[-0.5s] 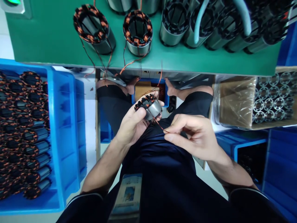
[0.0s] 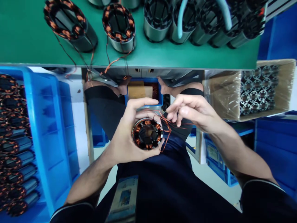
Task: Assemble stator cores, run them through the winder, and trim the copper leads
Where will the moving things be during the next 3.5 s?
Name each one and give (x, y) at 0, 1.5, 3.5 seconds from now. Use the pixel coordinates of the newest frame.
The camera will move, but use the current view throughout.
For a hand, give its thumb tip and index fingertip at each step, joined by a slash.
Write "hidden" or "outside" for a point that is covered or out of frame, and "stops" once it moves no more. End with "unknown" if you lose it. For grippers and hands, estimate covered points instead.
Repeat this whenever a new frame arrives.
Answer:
copper-wound stator core: (148, 132) (143, 124) hidden
left hand: (166, 149)/(161, 103) (157, 126)/(148, 113) (168, 140)/(164, 124)
right hand: (170, 113)/(166, 114) (178, 121)/(167, 110) (172, 150)/(176, 146)

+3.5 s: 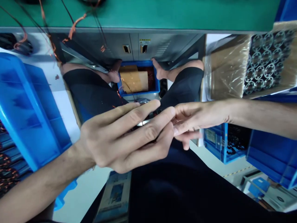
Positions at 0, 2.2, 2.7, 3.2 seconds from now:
right hand: (166, 135)/(173, 130) (142, 110)/(143, 112) (131, 116)/(113, 100) (142, 110)/(142, 105)

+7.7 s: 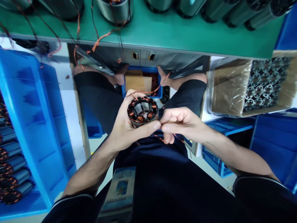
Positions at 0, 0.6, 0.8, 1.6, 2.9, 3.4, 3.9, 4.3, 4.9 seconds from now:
copper-wound stator core: (143, 112) (152, 130) (157, 137) (144, 122) (145, 124) (144, 146) (160, 129) (162, 149) (142, 139)
left hand: (160, 129)/(148, 102) (172, 143)/(166, 113) (169, 149)/(170, 111) (173, 135)/(154, 105) (153, 125)/(150, 114) (167, 151)/(158, 129) (141, 175)/(142, 144) (185, 152)/(174, 150) (175, 150)/(179, 153)
right hand: (159, 133)/(159, 129) (171, 114)/(171, 121) (171, 136)/(173, 128) (168, 138)/(164, 134) (165, 115)/(152, 98) (163, 138)/(165, 141) (170, 143)/(177, 144) (181, 148)/(190, 154) (179, 161)/(184, 156)

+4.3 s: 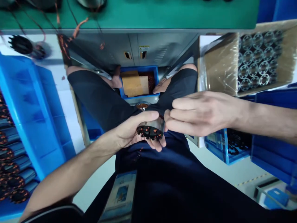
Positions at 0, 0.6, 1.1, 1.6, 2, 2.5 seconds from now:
copper-wound stator core: (151, 127) (133, 123) (122, 120) (119, 114) (117, 108) (136, 106)
left hand: (170, 122)/(165, 130) (165, 128)/(168, 129) (116, 108)/(132, 114) unknown
right hand: (167, 121)/(179, 128) (167, 135)/(175, 134) (186, 34)/(191, 43) outside unknown

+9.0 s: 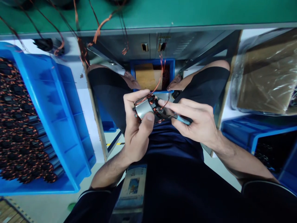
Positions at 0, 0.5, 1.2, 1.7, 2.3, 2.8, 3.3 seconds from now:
copper-wound stator core: (146, 108) (150, 110) (148, 108) (84, 127) (47, 142) (42, 139) hidden
blue-handled cutting pliers: (173, 115) (173, 114) (170, 112) (163, 106) (154, 113) (154, 118) (149, 121)
left hand: (151, 113)/(149, 93) (140, 103)/(144, 103) (148, 102)/(145, 101) (70, 128)/(76, 119) (59, 141)/(53, 135) (50, 135)/(48, 130) (21, 132)/(3, 119)
right hand: (174, 114)/(156, 103) (174, 117)/(156, 97) (169, 112)/(153, 102) (159, 109)/(154, 100) (149, 117)/(148, 110) (149, 121)/(147, 114) (147, 123)/(142, 117)

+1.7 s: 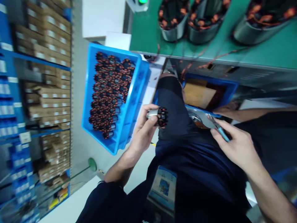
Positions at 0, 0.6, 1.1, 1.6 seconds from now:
copper-wound stator core: (158, 116) (119, 112) (117, 109) hidden
blue-handled cutting pliers: (218, 128) (203, 130) (198, 134) (192, 134)
left hand: (155, 114)/(154, 109) (124, 115)/(123, 109) (122, 108)/(121, 105) (118, 101)/(116, 91)
right hand: (212, 129)/(209, 119) (197, 132)/(195, 123) (193, 135)/(191, 126) (190, 136)/(185, 127)

